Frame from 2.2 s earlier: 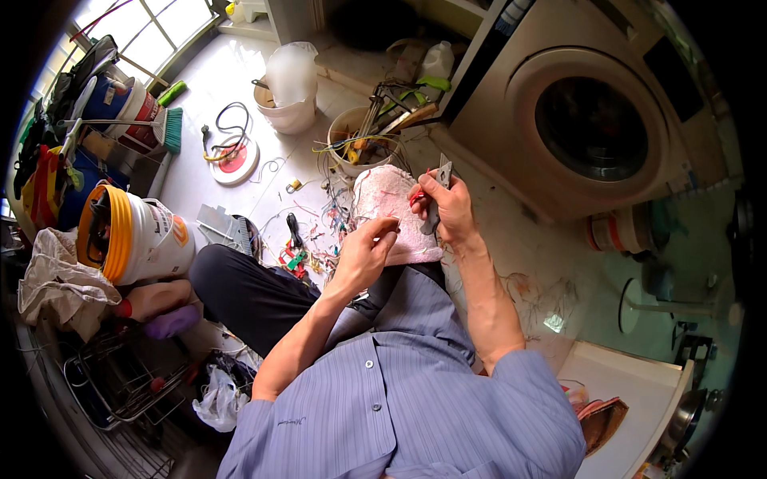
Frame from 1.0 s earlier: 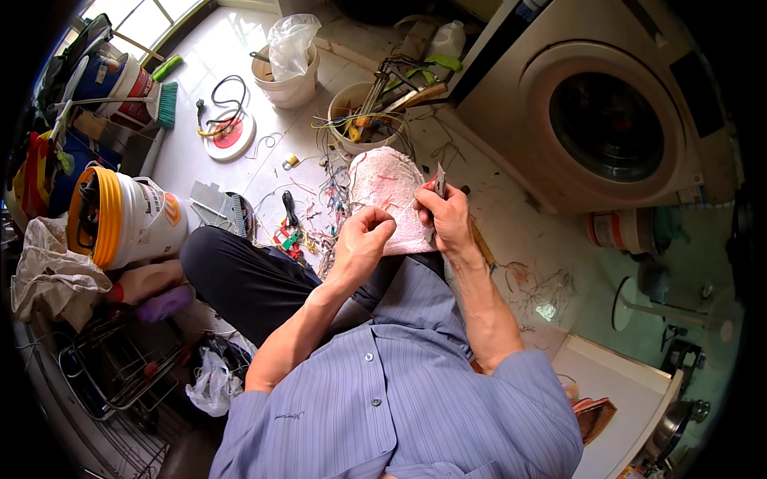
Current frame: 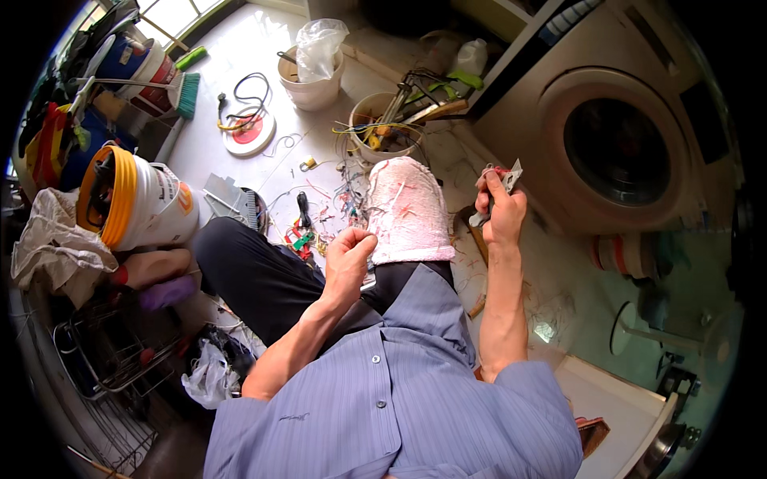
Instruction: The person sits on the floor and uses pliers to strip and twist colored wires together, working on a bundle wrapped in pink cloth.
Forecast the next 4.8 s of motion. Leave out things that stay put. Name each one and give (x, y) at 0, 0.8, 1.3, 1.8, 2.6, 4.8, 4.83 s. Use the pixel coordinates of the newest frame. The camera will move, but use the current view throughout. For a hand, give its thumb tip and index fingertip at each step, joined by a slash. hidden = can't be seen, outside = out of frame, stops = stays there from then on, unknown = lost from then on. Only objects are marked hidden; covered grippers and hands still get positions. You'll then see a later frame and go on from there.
gray metal utility knife: (503, 189) (379, 222) (383, 216) (400, 194) (412, 212) (426, 245) (429, 243)
thin red and white wires: (489, 175) (335, 222) (343, 207) (369, 172) (383, 226) (359, 245) (361, 244)
left hand: (373, 237)/(373, 241) (292, 183)/(290, 200) (282, 188)/(302, 186) (376, 253)/(383, 247) (375, 244)/(378, 250) (276, 238)/(277, 237) (272, 234)/(273, 232)
right hand: (490, 172)/(488, 175) (361, 231)/(351, 234) (364, 225)/(358, 228) (386, 174)/(378, 180) (389, 211)/(383, 209) (406, 254)/(403, 251) (408, 250)/(406, 248)

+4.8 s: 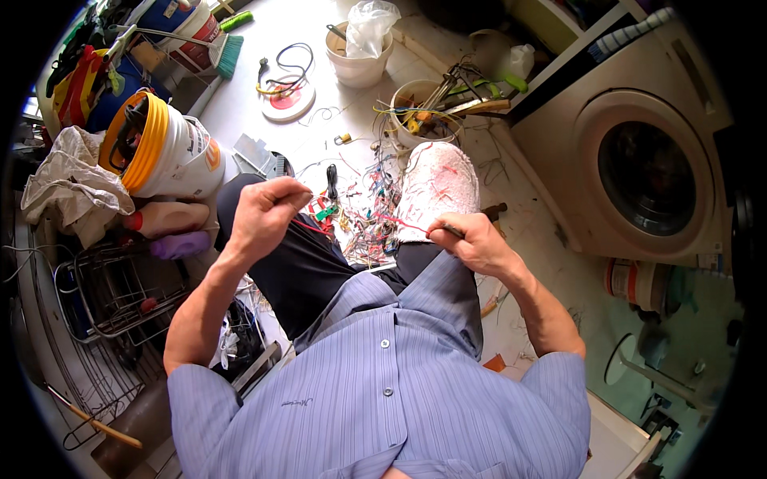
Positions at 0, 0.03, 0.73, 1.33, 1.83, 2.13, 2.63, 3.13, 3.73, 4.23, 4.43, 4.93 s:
gray metal utility knife: (455, 230) (459, 229) (419, 225) (456, 244) (449, 209) (444, 210) (453, 222) (515, 194) (511, 180) (497, 173) (487, 178) (474, 195)
thin red and white wires: (389, 219) (391, 219) (373, 217) (352, 196) (371, 200) (371, 207) (384, 234) (331, 229) (463, 181) (459, 184) (451, 190) (402, 240)
left hand: (307, 199)/(308, 198) (303, 194)/(304, 193) (324, 202)/(325, 197) (348, 203)/(349, 201) (373, 197)/(371, 195) (372, 207)/(371, 206) (382, 233)/(380, 236) (322, 193)/(324, 200) (407, 186)/(420, 178) (419, 199)/(425, 210) (414, 203)/(416, 214) (393, 211)/(394, 222)
right hand: (434, 236)/(432, 233) (437, 232)/(434, 230) (408, 230)/(417, 228) (458, 246)/(456, 243) (449, 208)/(442, 194) (440, 214)/(438, 205) (451, 226)/(453, 217) (501, 190)/(496, 187) (511, 147)/(501, 144) (494, 140)/(486, 138) (482, 151)/(479, 151) (460, 185)/(453, 161)

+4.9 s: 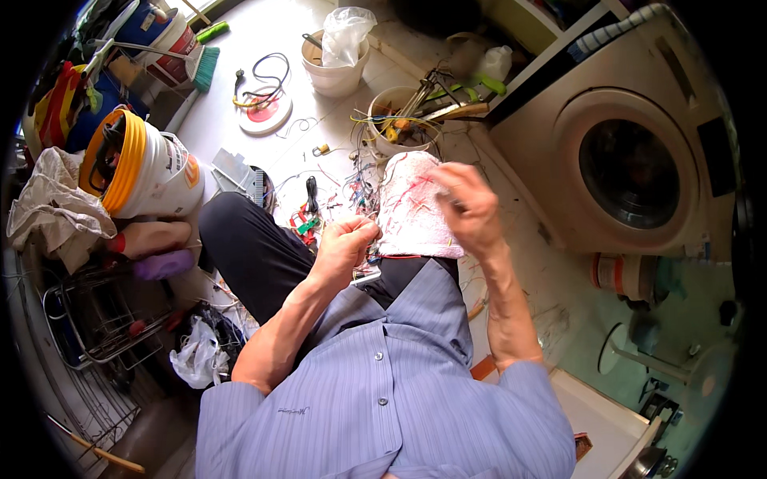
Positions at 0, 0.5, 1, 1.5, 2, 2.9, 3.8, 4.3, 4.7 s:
gray metal utility knife: (457, 205) (421, 225) (434, 232) (434, 238) (439, 242) (501, 222) (413, 248) (435, 252) (486, 219)
thin red and white wires: (386, 253) (389, 266) (389, 272) (393, 286) (385, 240) (354, 233) (366, 236) (360, 242) (306, 215)
left hand: (375, 224)/(376, 235) (373, 237)/(376, 246) (376, 243)/(377, 254) (379, 260)/(379, 269) (370, 214)/(376, 231) (344, 218)/(343, 239) (355, 215)/(354, 238) (352, 223)/(346, 247) (297, 199)/(298, 219)
right hand: (442, 195)/(434, 172) (414, 229)/(408, 219) (430, 234)/(429, 228) (432, 240)/(436, 234) (433, 246)/(435, 242) (496, 218)/(496, 217) (413, 253)/(415, 247) (440, 252)/(440, 248) (472, 204)/(463, 199)

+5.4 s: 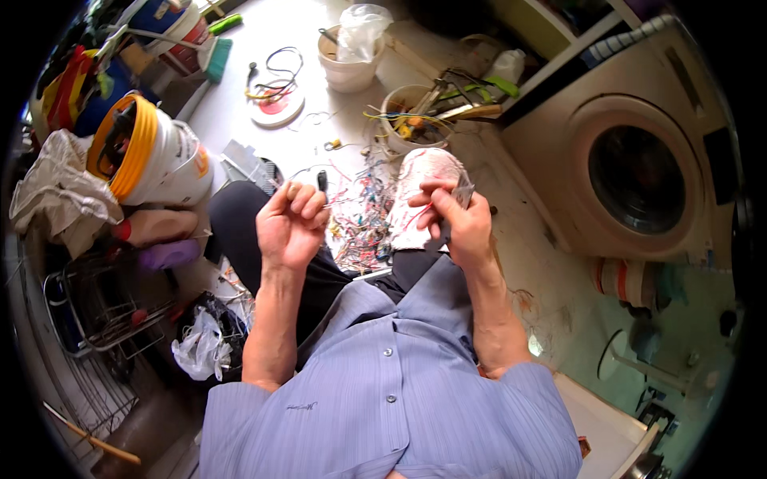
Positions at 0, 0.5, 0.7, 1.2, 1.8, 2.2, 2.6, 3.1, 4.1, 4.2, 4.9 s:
gray metal utility knife: (455, 204) (406, 210) (394, 214) (388, 210) (468, 193) (427, 202) (394, 205) (476, 205) (568, 350) (571, 355) (467, 232)
thin red and white wires: (300, 187) (307, 191) (327, 207) (324, 202) (304, 191) (338, 207) (361, 204) (339, 190) (389, 197) (393, 197) (437, 232)
bare metal wire strand: hidden hidden hidden hidden hidden hidden (376, 201) (465, 180) (565, 345) (562, 340) hidden
left hand: (286, 180)/(287, 201) (296, 180)/(305, 202) (297, 186)/(309, 205) (300, 188)/(314, 208) (298, 179)/(306, 203) (334, 189)/(342, 201) (354, 196)/(364, 201) (352, 191)/(363, 191) (386, 190)/(395, 196) (388, 192)/(397, 198) (439, 239)/(440, 245)
right hand: (430, 197)/(417, 192) (378, 205)/(374, 185) (372, 215)/(369, 204) (374, 208)/(370, 202) (448, 189)/(444, 184) (403, 196)/(403, 182) (371, 213)/(373, 208) (459, 183)/(455, 185) (564, 344)/(561, 349) (568, 351)/(565, 354) (448, 232)/(442, 229)

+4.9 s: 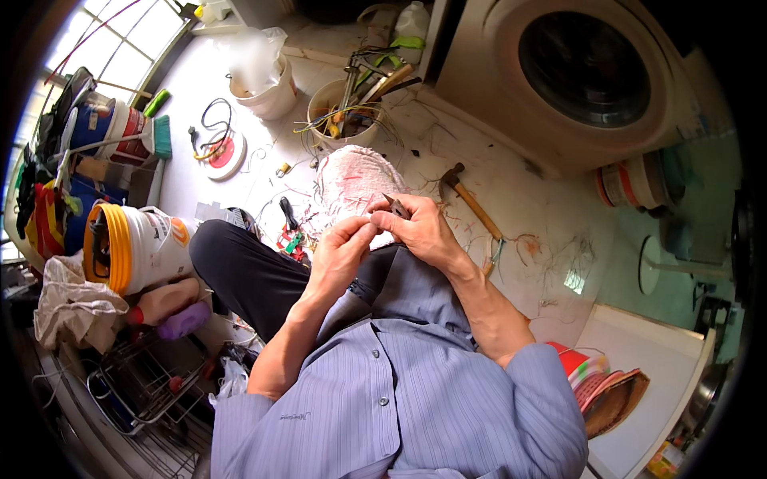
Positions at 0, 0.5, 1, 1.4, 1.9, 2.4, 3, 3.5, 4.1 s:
gray metal utility knife: (399, 208) (422, 189) (416, 184) (456, 157) (400, 190) (390, 204) (397, 184) (397, 186) (402, 168)
thin red and white wires: (369, 220) (380, 203) (374, 204) (347, 216) (343, 204) (364, 201) (373, 204) (374, 157) (384, 157)
left hand: (373, 226)/(381, 230) (349, 237)/(357, 241) (337, 240)/(341, 247) (331, 230)/(331, 231) (308, 215)/(311, 214) (357, 209)/(367, 199) (352, 222)/(357, 223) (352, 217)/(358, 223) (353, 209)/(353, 208)
right hand: (376, 217)/(373, 215) (405, 168)/(402, 181) (406, 153)/(404, 162) (437, 151)/(438, 134) (379, 201)/(382, 201) (373, 176)/(364, 183) (372, 175)/(382, 184) (368, 170)/(385, 179) (370, 159)/(388, 170)

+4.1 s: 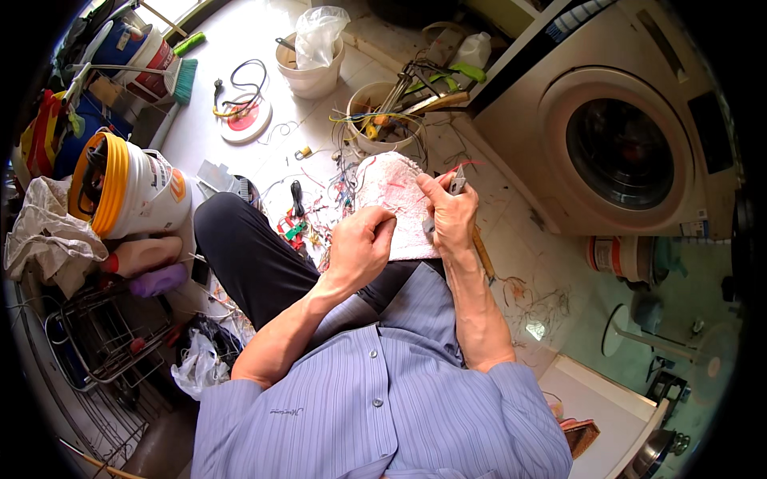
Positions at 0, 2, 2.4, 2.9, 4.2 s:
gray metal utility knife: (448, 195) (415, 207) (414, 209) (430, 200) (415, 199)
thin red and white wires: (436, 180) (411, 186) (411, 187) (408, 191) (403, 200)
left hand: (393, 221)/(391, 220) (390, 215)/(388, 216) (385, 223)/(383, 228) (380, 230)/(379, 235) (385, 232)/(387, 234)
right hand: (420, 177)/(433, 193) (413, 212)/(416, 204) (415, 214)/(417, 204) (429, 205)/(431, 195) (417, 204)/(418, 196)

